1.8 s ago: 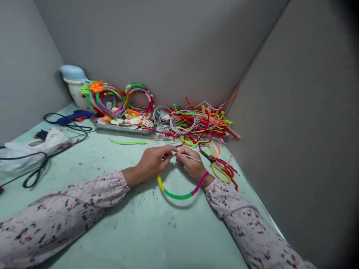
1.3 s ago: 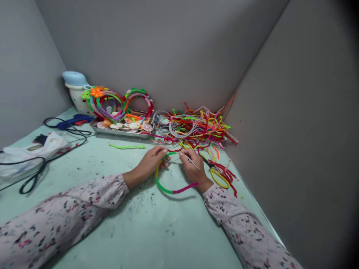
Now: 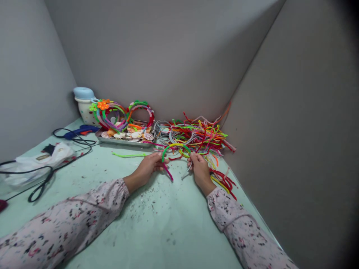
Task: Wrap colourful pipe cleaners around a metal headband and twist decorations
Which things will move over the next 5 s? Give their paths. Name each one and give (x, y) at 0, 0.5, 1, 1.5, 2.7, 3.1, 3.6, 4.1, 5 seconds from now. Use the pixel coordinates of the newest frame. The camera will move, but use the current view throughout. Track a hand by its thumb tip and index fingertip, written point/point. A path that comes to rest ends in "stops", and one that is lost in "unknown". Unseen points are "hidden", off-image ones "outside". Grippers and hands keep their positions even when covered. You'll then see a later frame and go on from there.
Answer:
metal headband wrapped in magenta, green and yellow: (176, 145) (175, 145) (175, 143) (174, 140) (171, 142) (169, 143) (168, 143) (166, 142) (171, 145)
left hand: (164, 153)/(166, 157) (164, 154)/(164, 157) (162, 152)/(163, 157) (161, 151)/(161, 155) (164, 154)/(163, 158) (166, 156)/(165, 157) (165, 160)/(166, 160) (166, 159)/(166, 159) (159, 147)/(160, 143)
right hand: (191, 152)/(189, 157) (190, 154)/(189, 158) (187, 155)/(187, 160) (187, 155)/(187, 159) (182, 161)/(181, 163) (181, 162)/(180, 161) (181, 161)/(180, 161) (180, 161)/(179, 161) (186, 159)/(184, 160)

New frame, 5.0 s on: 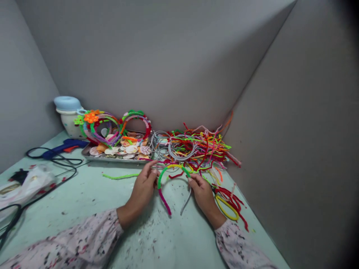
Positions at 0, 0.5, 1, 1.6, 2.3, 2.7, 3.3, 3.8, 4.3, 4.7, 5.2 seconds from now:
metal headband wrapped in magenta, green and yellow: (173, 167) (163, 179) (166, 179) (163, 181) stops
long magenta pipe cleaner: (156, 162) (158, 163) (164, 173) (163, 175) (165, 172) (164, 171) (166, 167) (169, 169) (172, 166) (175, 167) (177, 168)
left hand: (158, 168)/(159, 161) (154, 162)/(153, 159) (164, 174)/(160, 171) (160, 167)/(159, 172) (161, 169)/(161, 167) (156, 163)/(156, 161) (151, 160)/(151, 156) (151, 158)/(151, 154) (152, 159)/(152, 158) (154, 162)/(155, 161) (155, 163)/(155, 162)
right hand: (189, 178)/(186, 178) (183, 184)/(179, 184) (180, 188)/(183, 169) (178, 190)/(177, 183) (185, 183)/(182, 184) (183, 184)/(180, 183) (188, 179)/(184, 181) (190, 177)/(187, 182) (197, 173)/(195, 180) (202, 171)/(200, 177) (205, 171)/(201, 177)

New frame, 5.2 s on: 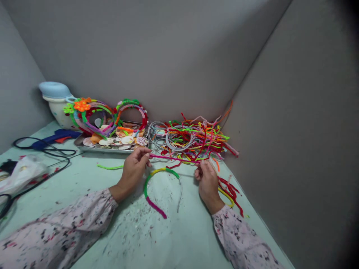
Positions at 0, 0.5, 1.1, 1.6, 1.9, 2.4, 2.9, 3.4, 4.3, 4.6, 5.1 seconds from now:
long magenta pipe cleaner: (174, 158) (174, 157) (178, 154) (176, 160) (184, 169) (203, 193) (206, 186) (205, 183) (199, 178) (199, 180) (203, 188)
left hand: (151, 153)/(151, 152) (151, 153)/(151, 150) (159, 158)/(157, 157) (156, 155)/(154, 155) (159, 157)/(157, 158) (172, 179)/(172, 179) (171, 180)/(172, 182) (170, 184)/(170, 187) (166, 181)/(166, 181) (169, 175)/(167, 175) (172, 174)/(167, 181)
right hand: (203, 161)/(199, 167) (201, 161)/(197, 167) (201, 161)/(199, 165) (194, 167)/(187, 170) (197, 164)/(191, 163) (178, 180)/(175, 178) (179, 179)/(176, 180) (176, 182)/(173, 183) (175, 180)/(176, 186) (176, 177)/(177, 184) (177, 178)/(175, 183)

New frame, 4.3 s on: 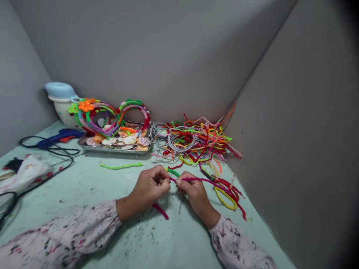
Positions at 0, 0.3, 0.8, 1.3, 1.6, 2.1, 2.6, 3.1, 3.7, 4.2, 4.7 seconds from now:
long magenta pipe cleaner: (202, 179) (202, 181) (206, 190) (204, 181) (202, 179) (205, 181) (205, 183) (198, 176) (201, 178) (205, 176) (204, 175)
left hand: (168, 182)/(168, 182) (171, 175)/(170, 176) (175, 175)/(170, 182) (175, 182)/(172, 185) (172, 182)/(169, 187) (175, 179)/(172, 182) (171, 180)/(169, 181) (166, 180)/(167, 179) (172, 180)/(171, 182) stops
right hand: (178, 180)/(179, 186) (178, 178)/(179, 184) (179, 179)/(178, 183) (181, 176)/(180, 181) (180, 176)/(180, 183) (181, 177)/(180, 182) (181, 178)/(180, 183) (180, 176)/(180, 183) (180, 177)/(179, 181) (176, 179)/(174, 181) (177, 178)/(175, 179)

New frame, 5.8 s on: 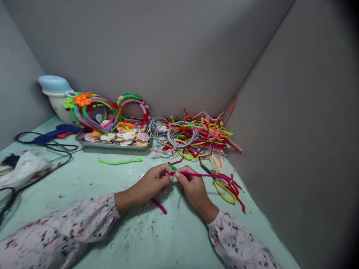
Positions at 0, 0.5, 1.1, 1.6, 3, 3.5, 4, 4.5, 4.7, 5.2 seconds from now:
left hand: (174, 178)/(172, 178) (172, 176)/(170, 177) (168, 183)/(168, 183) (176, 175)/(174, 177) (175, 170)/(169, 177) (175, 170)/(171, 178) (172, 176)/(171, 178) (175, 170)/(173, 176) (175, 177)/(172, 173) (171, 172)/(168, 179)

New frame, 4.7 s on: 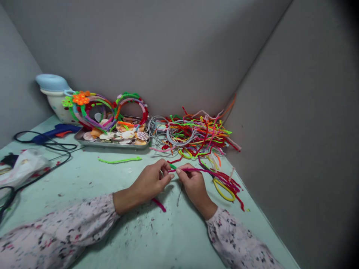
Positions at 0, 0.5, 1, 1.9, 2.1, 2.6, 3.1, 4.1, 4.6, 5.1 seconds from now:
long magenta pipe cleaner: (203, 170) (201, 168) (200, 166) (192, 159) (191, 159) (192, 161) (192, 161) (189, 164) stops
left hand: (174, 175)/(171, 172) (170, 170)/(167, 177) (173, 168)/(168, 174) (168, 173)/(160, 181) (167, 174)/(159, 180) (166, 177)/(157, 183) (165, 177)/(157, 183) (167, 178)/(159, 183) stops
right hand: (178, 169)/(177, 173) (177, 169)/(177, 173) (179, 168)/(178, 171) (202, 151)/(201, 156) (211, 148)/(209, 150) (216, 144)/(213, 151) (217, 144)/(216, 151) (183, 139)/(182, 131) (191, 136)/(186, 132) (189, 125)/(188, 122)

